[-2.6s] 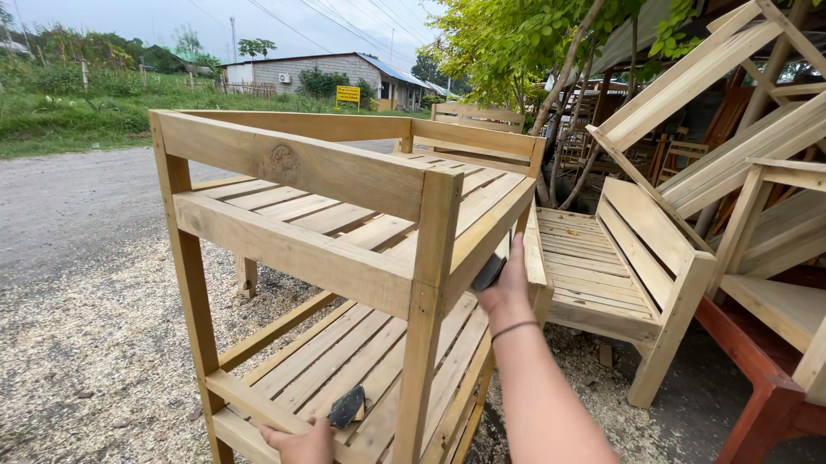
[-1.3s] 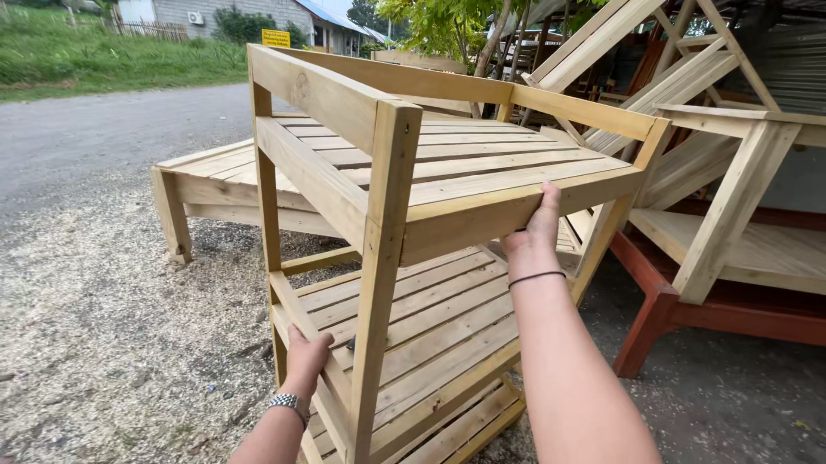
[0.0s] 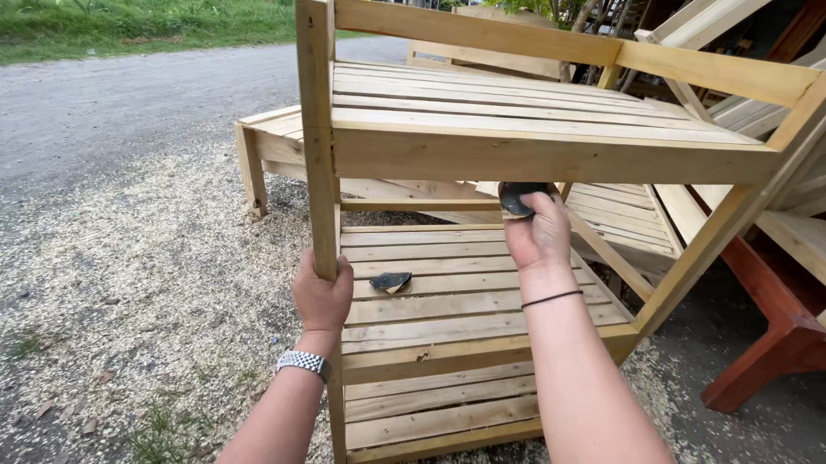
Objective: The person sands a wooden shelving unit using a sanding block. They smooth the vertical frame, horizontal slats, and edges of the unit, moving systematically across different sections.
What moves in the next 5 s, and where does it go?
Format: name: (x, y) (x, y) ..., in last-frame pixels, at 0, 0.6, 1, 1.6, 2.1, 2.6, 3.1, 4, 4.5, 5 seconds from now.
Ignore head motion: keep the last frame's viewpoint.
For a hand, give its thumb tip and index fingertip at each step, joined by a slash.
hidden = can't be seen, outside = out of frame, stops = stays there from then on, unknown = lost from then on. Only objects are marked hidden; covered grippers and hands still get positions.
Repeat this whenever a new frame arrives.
wooden slatted shelving unit: (490, 245) (464, 272) stops
crumpled black sandpaper piece: (391, 281) (391, 281) (391, 281) (391, 281) (391, 281) (391, 281) (391, 281) (408, 272) (418, 298) (406, 298)
flat dark sandpaper pad: (521, 198) (521, 280) (521, 319) (488, 321) (462, 306) (461, 321) (538, 311) (480, 357) (492, 320) (546, 306)
left hand: (342, 254)/(329, 247) (398, 315)/(388, 287) (397, 315)/(381, 290) (404, 317)/(380, 288) (402, 324)/(380, 297) (400, 328)/(384, 299) (390, 330)/(372, 298) (397, 267)/(391, 273) (412, 293)/(406, 273) (436, 318)/(410, 289)
right hand: (524, 194)/(533, 165) (409, 338)/(430, 313) (505, 316)/(528, 300) (460, 337)/(486, 318) (434, 323)/(464, 304) (431, 345)/(467, 316) (502, 320)/(540, 308) (484, 370)/(479, 334) (501, 316)/(519, 289) (515, 308)/(538, 294)

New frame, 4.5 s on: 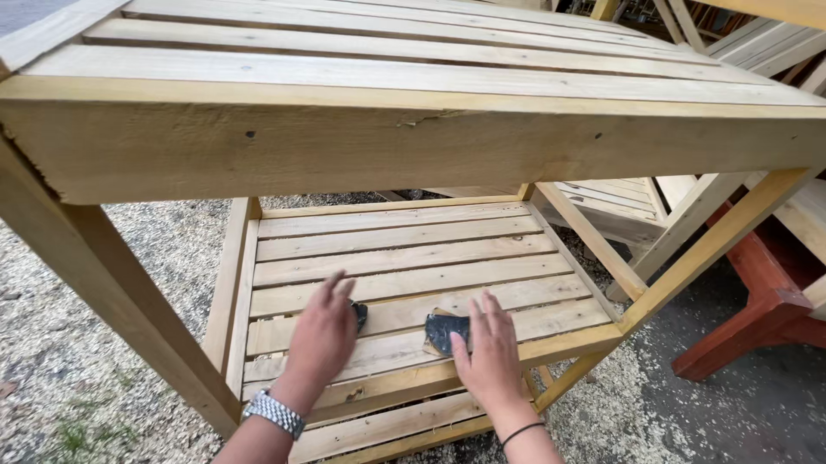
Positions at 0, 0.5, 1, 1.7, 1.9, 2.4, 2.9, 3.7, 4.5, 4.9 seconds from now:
crumpled black sandpaper piece: (356, 316) (342, 314) (376, 313) (328, 311) (376, 315) (368, 329) (389, 344) (358, 301) (391, 273) (423, 272)
flat dark sandpaper pad: (447, 333) (510, 313) (505, 307) (508, 304) (467, 303) (428, 347) (437, 339) (538, 302) (555, 284) (486, 279)
left hand: (349, 310)/(343, 282) (379, 337)/(350, 298) (422, 353)/(394, 309) (378, 340)/(355, 305) (405, 348)/(376, 307) (390, 366)/(371, 326) (419, 383)/(397, 338) (393, 340)/(367, 299) (418, 306)/(399, 273) (450, 308)/(427, 269)
right hand: (457, 328)/(479, 294) (474, 318)/(502, 295) (469, 315)/(489, 298) (484, 315)/(496, 291) (441, 322)/(458, 295) (403, 381)/(420, 337) (418, 373)/(428, 332) (496, 314)/(523, 290) (528, 300)/(538, 278) (472, 302)/(475, 275)

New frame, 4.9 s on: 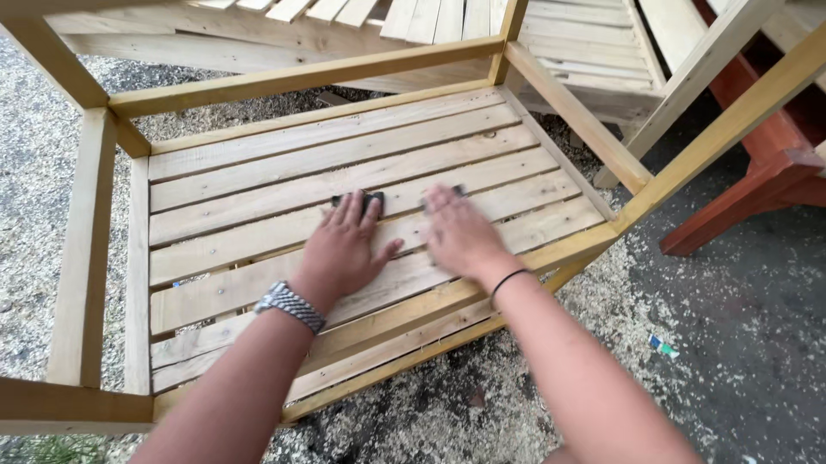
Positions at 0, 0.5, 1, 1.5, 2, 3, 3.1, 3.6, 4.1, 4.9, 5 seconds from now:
crumpled black sandpaper piece: (360, 201) (366, 193) (347, 195) (314, 184) (300, 179) (255, 162) (239, 164) (236, 167) (208, 160) (245, 153) (238, 156)
flat dark sandpaper pad: (445, 196) (447, 174) (430, 166) (381, 162) (380, 162) (372, 154) (424, 147) stops
left hand: (399, 239)/(371, 194) (390, 233)/(373, 188) (363, 228)/(353, 188) (332, 212)/(316, 179) (318, 203)/(301, 174) (280, 174)/(262, 146) (263, 171)/(243, 145) (262, 165)/(221, 150) (214, 157)/(212, 158) (244, 157)/(254, 152) (230, 160)/(240, 156)
right hand: (429, 226)/(433, 192) (444, 197)/(442, 173) (422, 191)/(417, 165) (382, 189)/(378, 166) (378, 188)/(377, 168) (356, 178)/(357, 152) (402, 164)/(405, 137) (408, 172)/(421, 140) (403, 173)/(418, 140) stops

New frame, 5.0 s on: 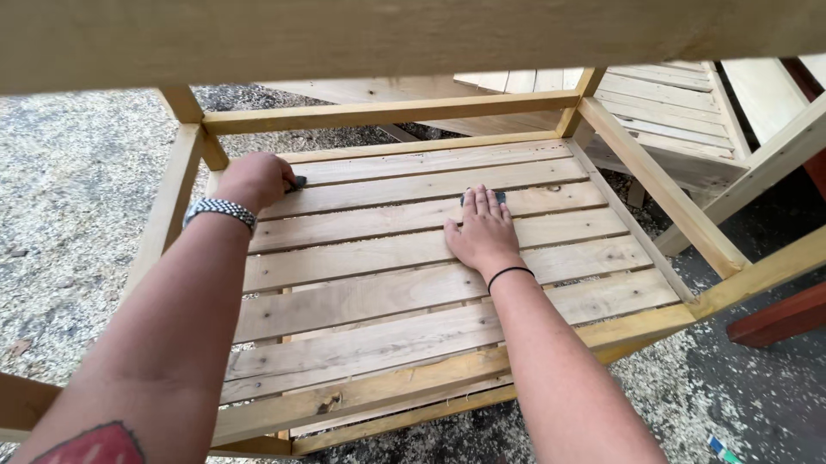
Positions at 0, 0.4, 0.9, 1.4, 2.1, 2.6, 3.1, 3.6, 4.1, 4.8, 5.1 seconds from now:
crumpled black sandpaper piece: (296, 182) (313, 178) (318, 177) (335, 175) (292, 180) (295, 181) (296, 182) (297, 181) (307, 208) (308, 261) (409, 294)
flat dark sandpaper pad: (484, 198) (486, 198) (486, 195) (487, 195) (488, 195) (487, 196) (499, 196) (492, 202) (497, 224) (641, 263) (491, 292)
left hand: (288, 184)/(298, 181) (309, 179)/(313, 168) (309, 174)/(315, 168) (333, 169)/(340, 167) (281, 175)/(295, 169) (291, 174)/(299, 169) (293, 184)/(302, 172) (294, 188)/(303, 175) (314, 218)/(324, 210) (298, 285)/(316, 255) (384, 330)/(408, 296)
right hand: (451, 219)/(472, 188) (451, 219)/(473, 187) (452, 217)/(475, 185) (453, 217)/(476, 185) (454, 216)/(477, 183) (451, 217)/(475, 184) (466, 211)/(483, 181) (466, 224)/(480, 197) (484, 252)/(491, 234) (599, 266)/(636, 237) (465, 329)/(485, 285)

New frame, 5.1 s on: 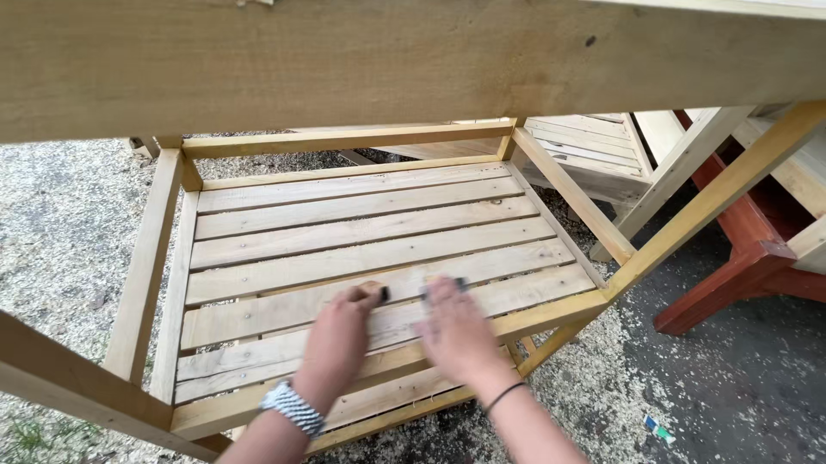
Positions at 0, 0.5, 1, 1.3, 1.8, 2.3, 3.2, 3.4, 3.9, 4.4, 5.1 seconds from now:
crumpled black sandpaper piece: (376, 293) (365, 324) (357, 343) (267, 348) (277, 334) (280, 330) (307, 310) (303, 310) (311, 310) (312, 307) (303, 310)
flat dark sandpaper pad: (445, 287) (426, 320) (406, 338) (557, 304) (558, 280) (532, 263) (410, 247) (376, 253) (383, 258) (523, 266) (425, 302)
left hand: (354, 324)/(374, 295) (352, 354)/(365, 318) (338, 380)/(359, 340) (263, 378)/(275, 343) (264, 372)/(270, 329) (300, 338)/(280, 303) (322, 313)/(291, 275) (319, 314)/(293, 274) (323, 313)/(296, 275) (328, 314)/(302, 275) (318, 309)/(294, 273)
right hand: (425, 320)/(440, 283) (407, 363)/(422, 321) (387, 383)/(400, 330) (511, 308)/(538, 282) (523, 285)/(541, 259) (496, 272)/(516, 248) (376, 283)/(400, 243) (357, 288)/(364, 252) (352, 301)/(376, 262) (488, 281)/(513, 259) (381, 341)/(416, 294)

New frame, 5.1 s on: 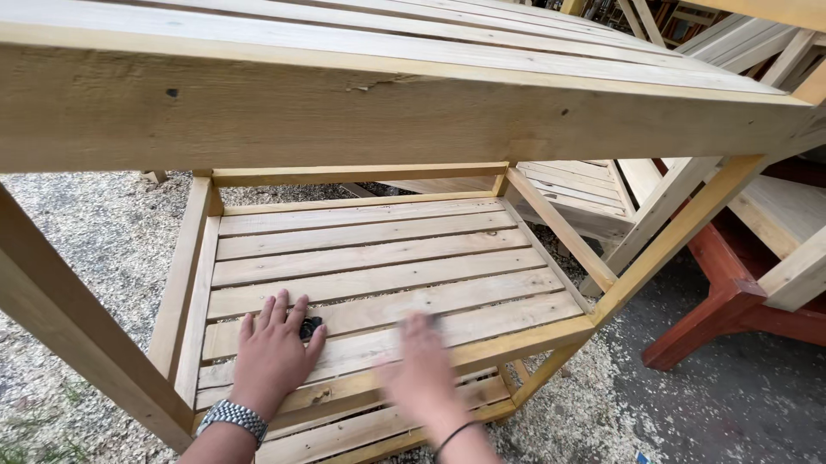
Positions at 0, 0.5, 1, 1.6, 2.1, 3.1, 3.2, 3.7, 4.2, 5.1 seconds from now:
flat dark sandpaper pad: (423, 322) (532, 324) (563, 321) (553, 299) (541, 279) (352, 281) (402, 271) (348, 283) (389, 300) (513, 330)
left hand: (323, 327)/(301, 293) (319, 329)/(299, 293) (317, 328)/(296, 292) (318, 337)/(285, 299) (317, 338)/(286, 299) (325, 338)/(283, 300) (327, 333)/(283, 300) (323, 334)/(287, 299) stops
right hand: (382, 357)/(415, 315) (482, 325)/(518, 304) (530, 317)/(548, 299) (498, 304)/(534, 287) (499, 280)/(532, 257) (327, 313)/(344, 278) (386, 294)/(392, 264) (325, 315)/(337, 280) (365, 350)/(386, 306) (482, 346)/(499, 312)

